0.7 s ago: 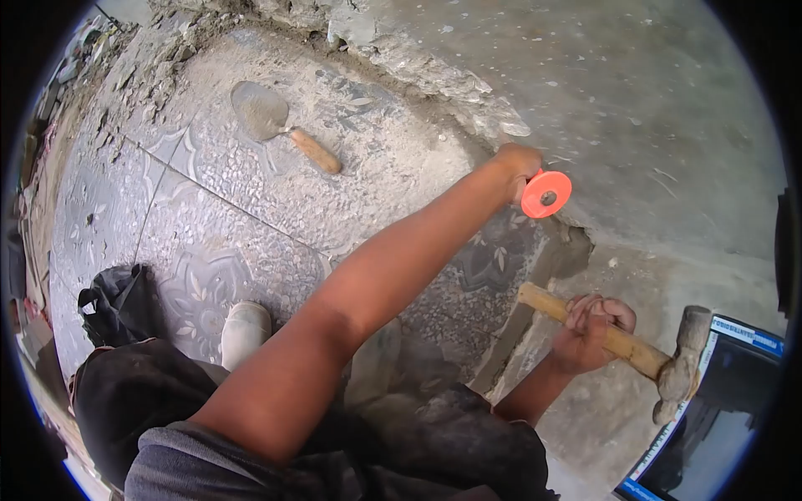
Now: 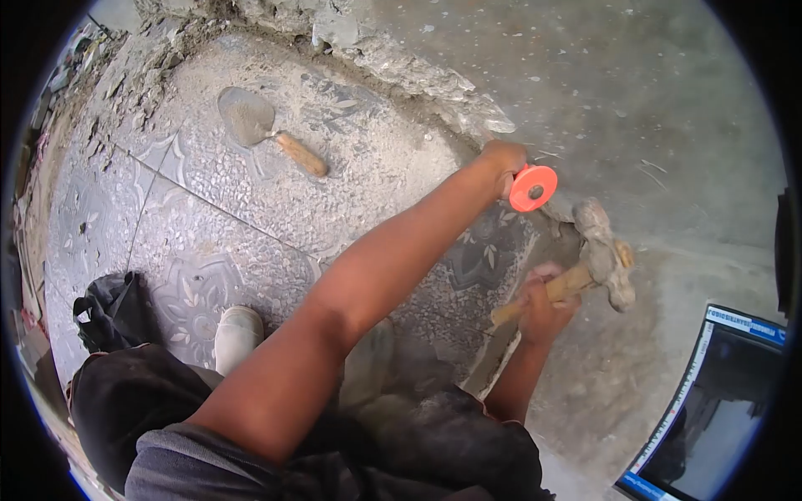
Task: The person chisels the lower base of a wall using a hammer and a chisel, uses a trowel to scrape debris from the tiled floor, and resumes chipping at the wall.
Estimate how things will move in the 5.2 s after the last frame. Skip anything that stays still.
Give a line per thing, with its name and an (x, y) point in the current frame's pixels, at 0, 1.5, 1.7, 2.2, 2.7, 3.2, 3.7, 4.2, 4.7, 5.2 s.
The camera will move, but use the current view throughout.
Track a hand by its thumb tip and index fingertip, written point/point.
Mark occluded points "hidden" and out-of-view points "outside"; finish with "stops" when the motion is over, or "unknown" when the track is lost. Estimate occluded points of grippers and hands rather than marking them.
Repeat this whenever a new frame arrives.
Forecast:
chisel with orange hand guard: (528, 183) (503, 178) (503, 172) (529, 226) (533, 220) (542, 211) (537, 214) (545, 210) (543, 211) (544, 203)
wooden-handled hammer: (573, 281) (538, 288) (533, 268) (579, 376) (593, 391) (552, 305) (558, 300) (609, 377) (564, 374) (540, 288)
left hand: (523, 150)/(522, 160) (509, 147)/(512, 159) (514, 151)/(515, 161) (551, 183)/(545, 195) (549, 180)/(545, 196) (555, 170)/(548, 188) (551, 172)/(545, 187) stops
right hand: (535, 277)/(537, 270) (514, 265)/(513, 264) (501, 276)/(503, 273) (553, 334)/(564, 332) (556, 328)/(558, 330) (534, 303)/(544, 300) (528, 304)/(533, 304) (564, 336)/(572, 328) (540, 307)/(546, 305) (519, 293)/(520, 295)

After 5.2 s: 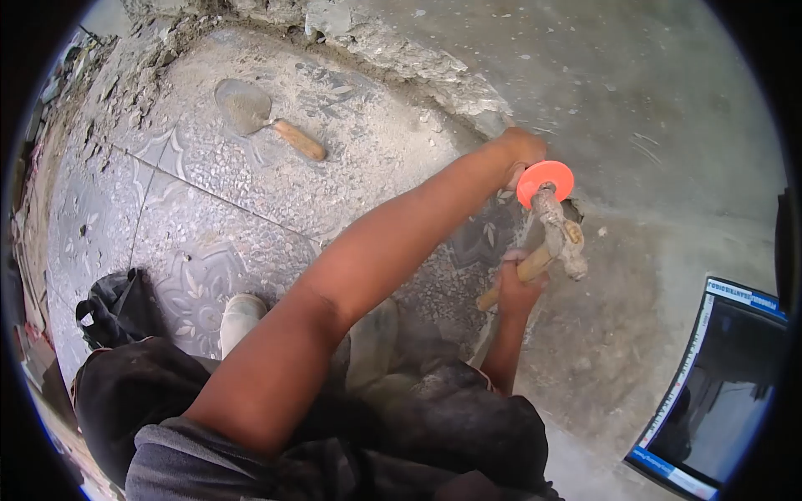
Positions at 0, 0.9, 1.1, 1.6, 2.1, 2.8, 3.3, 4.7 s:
wooden-handled hammer: (540, 258) (593, 283) (593, 361) (539, 253) (560, 268) (601, 352) (554, 258) (557, 245)
right hand: (520, 264)/(521, 266) (559, 274)/(567, 267) (582, 302)/(594, 304) (524, 258)/(526, 262) (531, 265)/(538, 258) (583, 288)/(585, 290) (549, 262)/(556, 259) (530, 254)/(535, 257)

